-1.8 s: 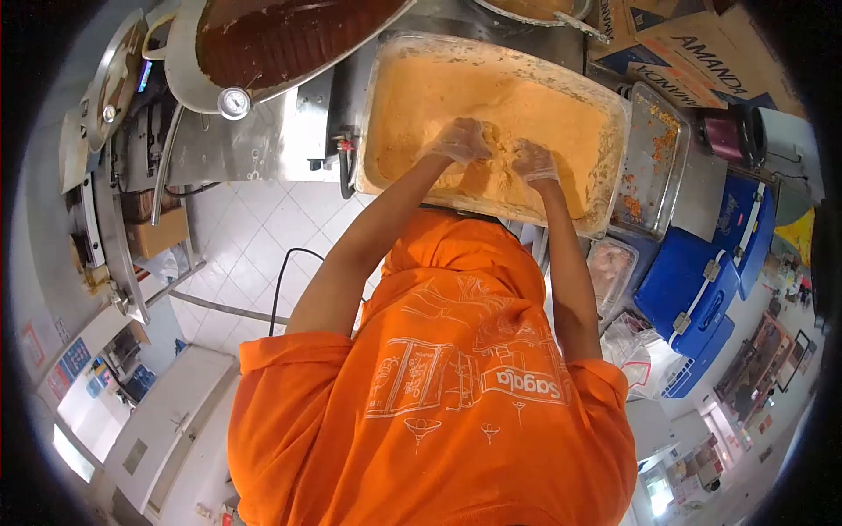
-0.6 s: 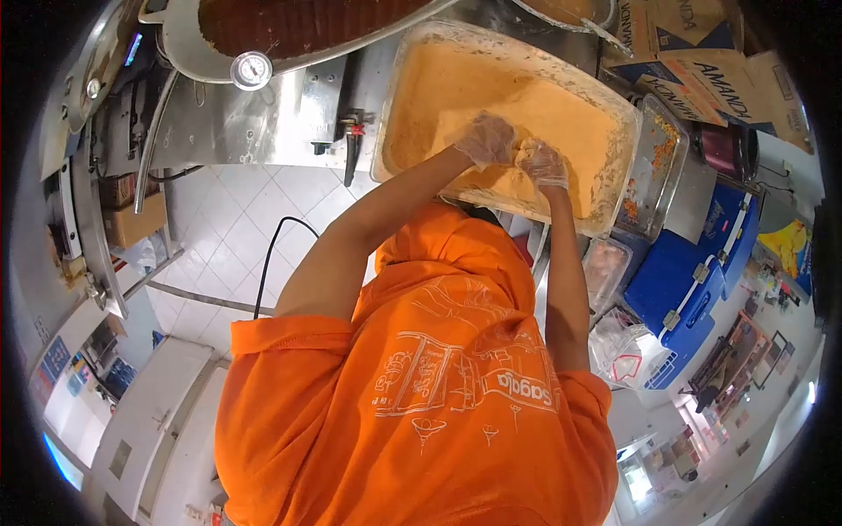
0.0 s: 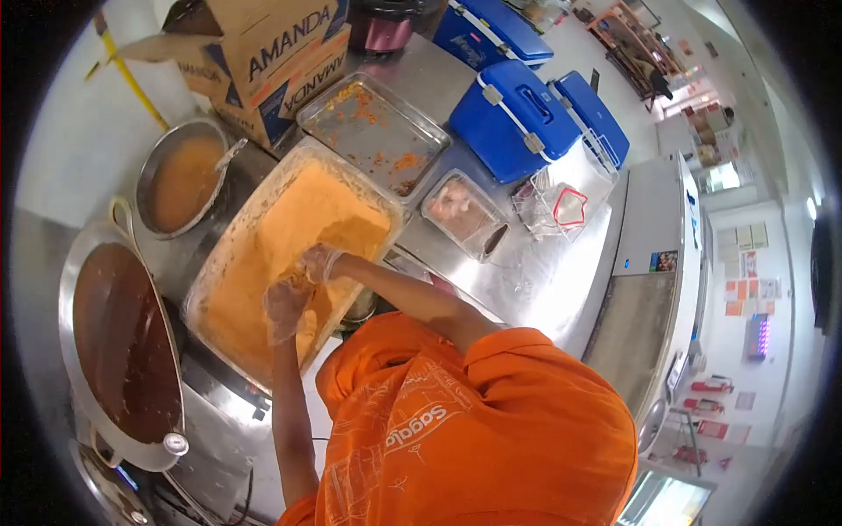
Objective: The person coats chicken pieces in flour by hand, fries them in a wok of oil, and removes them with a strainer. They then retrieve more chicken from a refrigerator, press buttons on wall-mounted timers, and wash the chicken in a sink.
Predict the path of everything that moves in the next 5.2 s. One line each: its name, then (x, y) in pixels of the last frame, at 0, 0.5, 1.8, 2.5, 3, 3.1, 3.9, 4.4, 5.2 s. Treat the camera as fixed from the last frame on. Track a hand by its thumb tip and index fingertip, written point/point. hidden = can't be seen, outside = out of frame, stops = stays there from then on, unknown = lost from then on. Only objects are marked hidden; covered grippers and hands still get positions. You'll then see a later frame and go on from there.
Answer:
flour-coated chicken piece: (301, 276) (300, 277) (309, 263) (297, 277) (293, 265) (293, 265) (289, 226) (290, 199) (102, 259)
left hand: (308, 284)/(290, 285) (308, 286)/(294, 288) (296, 311)/(293, 306) (278, 332)/(275, 314) (276, 356)/(269, 344) (273, 350)/(261, 342) (359, 469)/(351, 464) (372, 501)/(366, 496) outside
right hand: (314, 270)/(308, 263) (314, 272)/(308, 264) (319, 272)/(315, 263) (307, 288)/(299, 280) (288, 284)/(282, 263) (292, 275)/(289, 258) (278, 237)/(283, 219) (278, 216)/(276, 190) (69, 278)/(63, 227)

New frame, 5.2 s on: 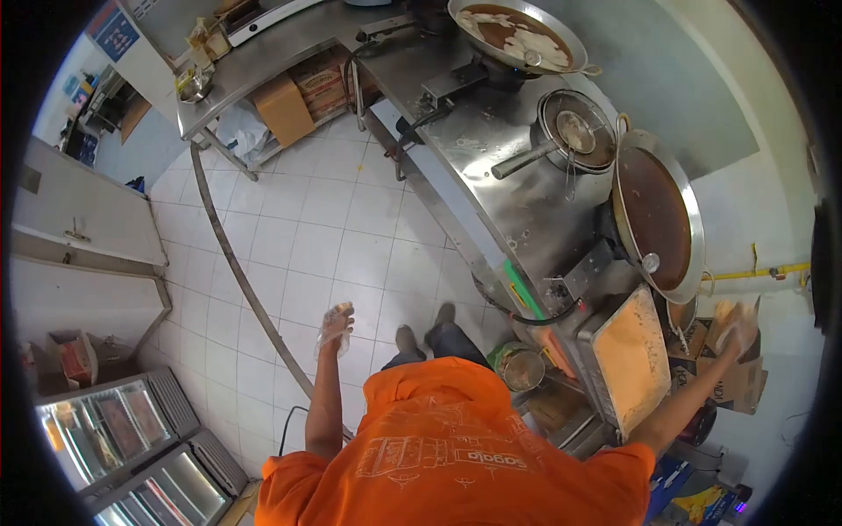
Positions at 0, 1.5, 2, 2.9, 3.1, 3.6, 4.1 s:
left hand: (349, 306)/(352, 302) (387, 123)/(388, 128) (425, 98)/(423, 98) (433, 145)/(435, 145) (498, 227)/(496, 227) (607, 376)/(609, 355) (633, 364)/(635, 348)
right hand: (741, 300)/(748, 302) (575, 29)/(581, 30) (568, 211)/(562, 214) (531, 369)/(532, 369) (546, 378)/(550, 377) (632, 350)/(640, 351) (611, 355)/(625, 352)

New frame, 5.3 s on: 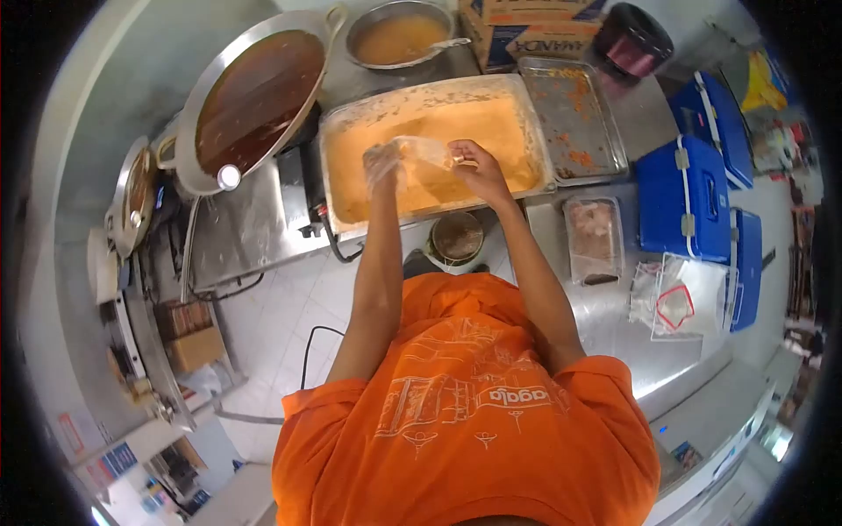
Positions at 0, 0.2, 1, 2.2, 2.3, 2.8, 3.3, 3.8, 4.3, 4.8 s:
rectangular tray of orange flour: (435, 150) (435, 150) (435, 150) (435, 150) (435, 150) (435, 150) (435, 150) (434, 157) (436, 268) (421, 386)
clear plastic gloves: (418, 153) (405, 156) (382, 172) (480, 128) (474, 153) (460, 279) (443, 260) (443, 260) hidden hidden
left hand: (396, 142)/(394, 146) (395, 151)/(396, 151) (357, 165)/(374, 160) (390, 403)/(391, 398) (414, 418)/(415, 414) (437, 435)/(436, 432) (451, 441)/(447, 438) (438, 429)/(435, 426) (486, 443)/(484, 439) (468, 470)/(467, 466)
right hand: (454, 164)/(453, 144) (416, 178)/(421, 146) (391, 155)/(393, 152) (471, 100)/(466, 93) (480, 126)/(473, 115) (470, 249)/(464, 246) (456, 249)/(452, 240) (435, 181)/(429, 177) (483, 299)/(476, 291) (462, 385)/(463, 385)

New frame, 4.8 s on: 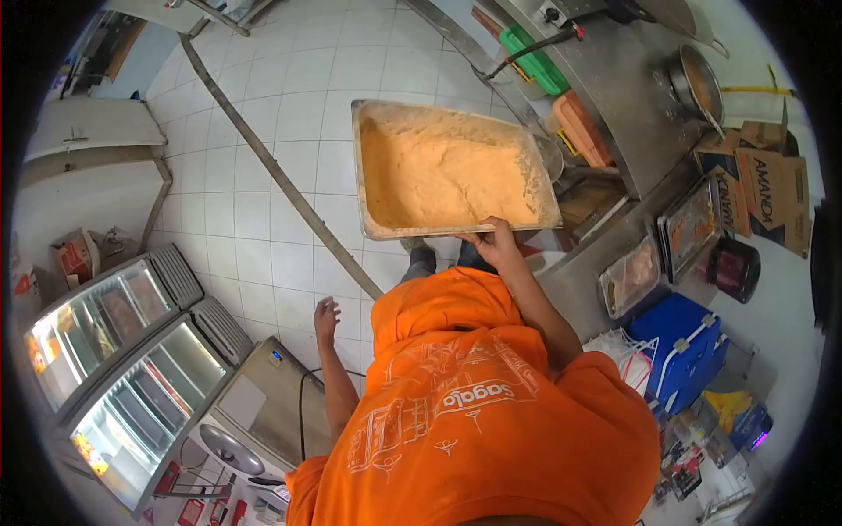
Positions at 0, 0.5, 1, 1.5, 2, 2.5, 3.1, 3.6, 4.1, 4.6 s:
rectangular tray of orange flour: (451, 171) (526, 134) (531, 138) (555, 135) (575, 134) (575, 134) hidden hidden hidden hidden
clear container of raw chicken: (631, 276) (631, 276) (631, 276) (631, 276) (631, 275) (583, 229) (226, 117) (148, 197) (130, 251) (136, 259)
glass refrigerator door: (99, 331) (99, 331) (99, 331) (99, 331) (99, 331) (99, 331) (99, 331) (99, 331) (87, 329) (63, 310)
left hand: (332, 299)/(333, 294) (391, 283)/(391, 282) (536, 123)/(520, 121) (582, 152)/(581, 143) (395, 169)/(392, 167) (299, 309)/(303, 308) (176, 284)/(179, 280) (114, 343)/(115, 344) (88, 362)/(92, 375) (77, 322)/(79, 337)
right hand: (485, 215)/(484, 218) (560, 160)/(560, 160) (584, 170)/(581, 170) (606, 237)/(595, 232) (599, 287)/(608, 283) (558, 261)/(565, 253) (236, 127)/(240, 126) (146, 194)/(150, 194) (120, 244)/(124, 244) (125, 248)/(129, 247)

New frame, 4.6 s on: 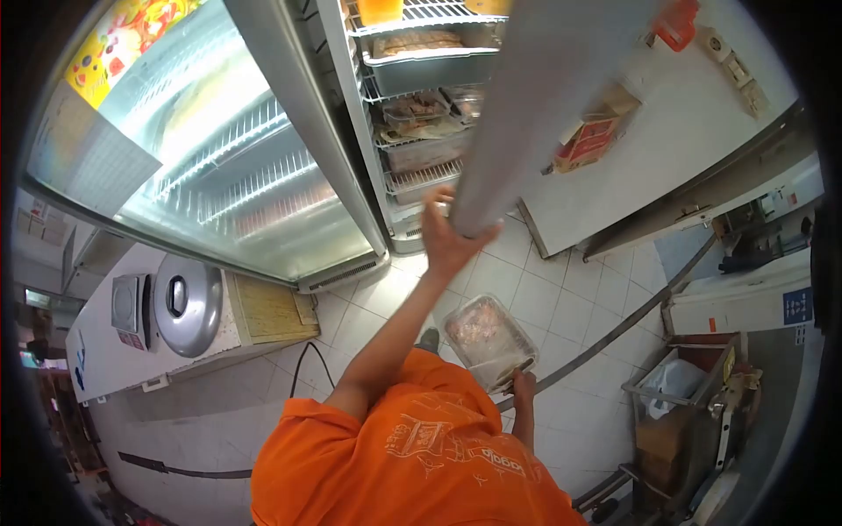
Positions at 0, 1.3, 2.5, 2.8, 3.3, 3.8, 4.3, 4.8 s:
clear container of raw chicken: (489, 342) (493, 189) hidden hidden hidden hidden hidden hidden
glass refrigerator door: (539, 112) (642, 162) (642, 162) hidden hidden hidden hidden hidden
left hand: (492, 218)/(455, 194) (411, 233)/(412, 222) (484, 277)/(473, 268) (594, 274)/(595, 269) (721, 294)/(720, 291) (675, 287)/(670, 287) (720, 268)/(718, 267) (707, 297)/(703, 296)
right hand: (516, 367)/(512, 372) (500, 154)/(500, 148) (628, 353)/(628, 346) (649, 393)/(646, 391) (711, 381)/(708, 378) (788, 342)/(786, 340) (795, 345)/(794, 345) (798, 335)/(792, 351)

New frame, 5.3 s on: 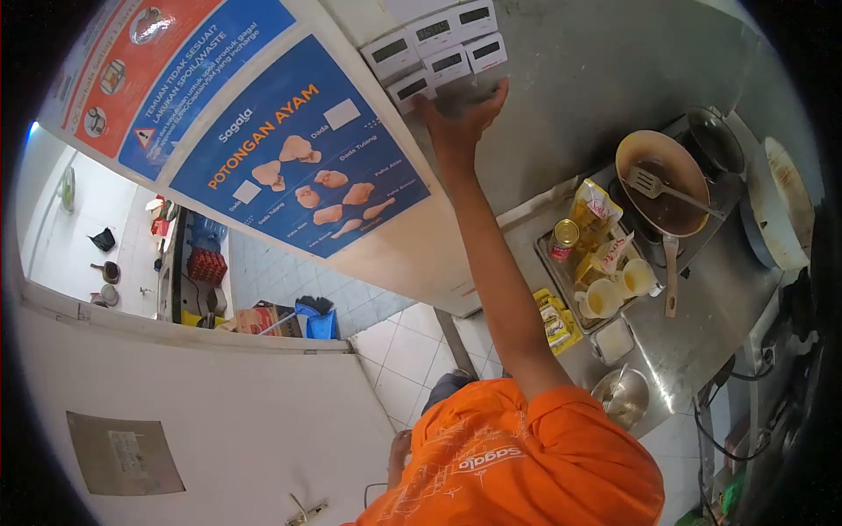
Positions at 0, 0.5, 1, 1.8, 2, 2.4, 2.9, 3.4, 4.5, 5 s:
left hand: (412, 431)/(411, 427) (408, 412)/(408, 408) (411, 426)/(411, 423) (407, 419)/(409, 416) (408, 420)/(410, 417) unknown
right hand: (418, 99)/(506, 80) (422, 76)/(513, 76) (468, 75)/(534, 78) (498, 80)/(547, 80) (494, 67)/(553, 71) (483, 80)/(547, 74) (498, 76)/(559, 75) (469, 38)/(546, 35) (444, 64)/(526, 58) (439, 53)/(520, 49)

